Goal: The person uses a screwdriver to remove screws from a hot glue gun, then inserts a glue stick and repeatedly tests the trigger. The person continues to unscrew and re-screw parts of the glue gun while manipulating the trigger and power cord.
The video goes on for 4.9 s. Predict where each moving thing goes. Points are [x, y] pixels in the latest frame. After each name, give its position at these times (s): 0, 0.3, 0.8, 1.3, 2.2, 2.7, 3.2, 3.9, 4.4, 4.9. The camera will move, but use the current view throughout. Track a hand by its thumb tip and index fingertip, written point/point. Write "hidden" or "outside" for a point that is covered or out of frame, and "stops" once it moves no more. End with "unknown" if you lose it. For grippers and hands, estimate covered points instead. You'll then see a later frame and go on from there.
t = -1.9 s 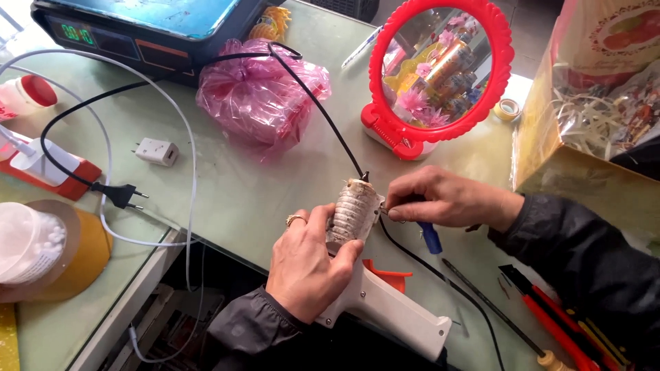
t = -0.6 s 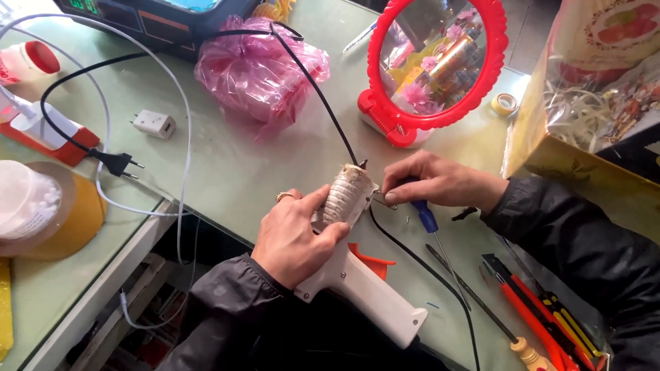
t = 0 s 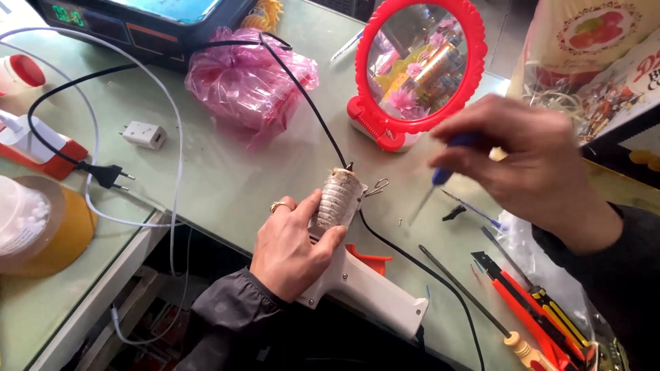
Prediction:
blue-handled screwdriver: [441, 175] [420, 155] [400, 155] [390, 157] [388, 164] [393, 170] [388, 169] [374, 204] [373, 179] [374, 174]
left hand: [337, 228]/[324, 198] [339, 229]/[325, 195] [341, 229]/[322, 191] [339, 230]/[321, 192] [339, 231]/[320, 192] [339, 232]/[320, 194] [340, 232]/[319, 192] [339, 236]/[321, 199] [369, 194]/[374, 187] [369, 192]/[368, 191]
right hand: [429, 164]/[438, 138] [410, 136]/[425, 104] [385, 146]/[396, 113] [367, 148]/[379, 113] [368, 157]/[375, 121] [377, 163]/[388, 126] [366, 158]/[371, 123] [367, 195]/[343, 185] [382, 171]/[354, 157] [374, 162]/[388, 144]

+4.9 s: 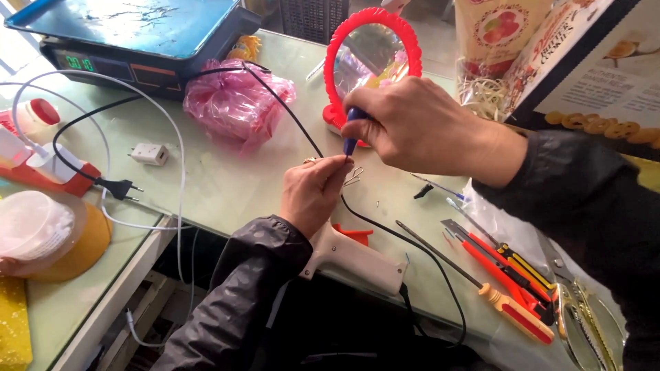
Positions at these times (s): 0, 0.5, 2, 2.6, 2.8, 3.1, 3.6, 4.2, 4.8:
left hand: [349, 166]/[349, 166] [350, 166]/[348, 171] [359, 165]/[355, 169] [362, 161]/[345, 175] [368, 162]/[352, 173] [361, 160]/[352, 165] [369, 151]/[366, 147] [369, 150]/[346, 149] [362, 144]/[370, 139]
right hand: [345, 129]/[355, 116] [373, 126]/[339, 124] [357, 133]/[372, 125] [358, 132]/[358, 111] [378, 122]/[366, 124] [353, 136]/[342, 94] [375, 136]/[356, 129] [349, 135]/[372, 113] [389, 118]/[353, 118]

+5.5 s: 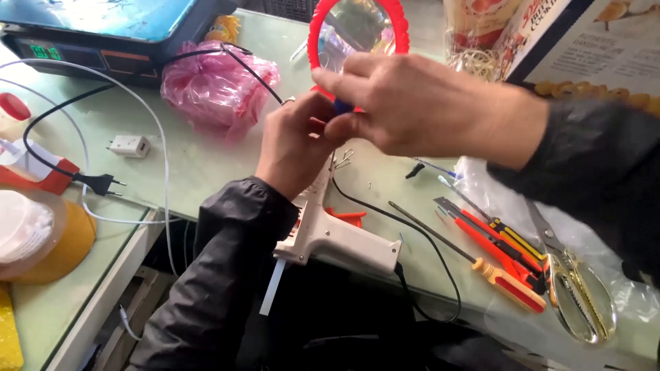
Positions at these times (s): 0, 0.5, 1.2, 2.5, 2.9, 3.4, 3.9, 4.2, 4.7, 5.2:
blue-handled screwdriver: [339, 118] [362, 99] [322, 91] [328, 132] [294, 122] [275, 126] [281, 121] [276, 120] [282, 128] [295, 127]
left hand: [357, 123]/[338, 123] [314, 132]/[300, 92] [268, 183]/[275, 171] [279, 194]/[276, 166] [279, 194]/[277, 167] [275, 153]/[280, 140] [281, 157]/[284, 150] [280, 159]/[283, 151] [282, 165]/[278, 136] [298, 143]/[294, 122]
right hand: [336, 130]/[317, 73] [370, 86]/[352, 59] [338, 71]/[325, 57] [345, 121]/[338, 108] [310, 113]/[293, 104] [267, 113]/[266, 119] [264, 103]/[266, 81] [267, 106]/[249, 65] [277, 112]/[265, 94] [287, 91]/[295, 76]

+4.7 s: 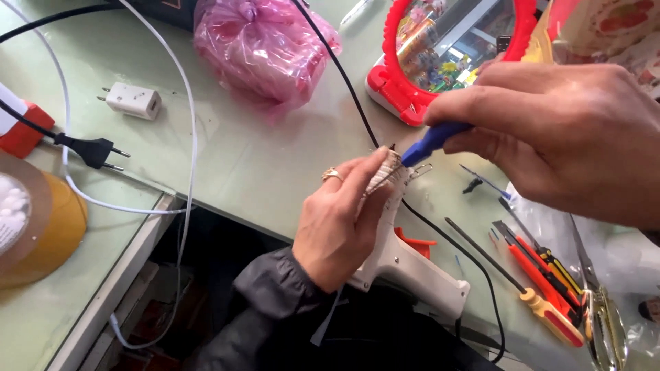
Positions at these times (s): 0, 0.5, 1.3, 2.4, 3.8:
blue-handled screwdriver: [417, 154] [444, 159] [440, 152] [435, 118] [406, 98]
left hand: [386, 191]/[384, 151] [434, 177]/[444, 153] [430, 170]/[440, 146] [454, 140]/[490, 87] [384, 85]/[393, 59]
right hand: [444, 142]/[426, 112] [471, 118]/[457, 91] outside [386, 181]/[388, 189] unknown

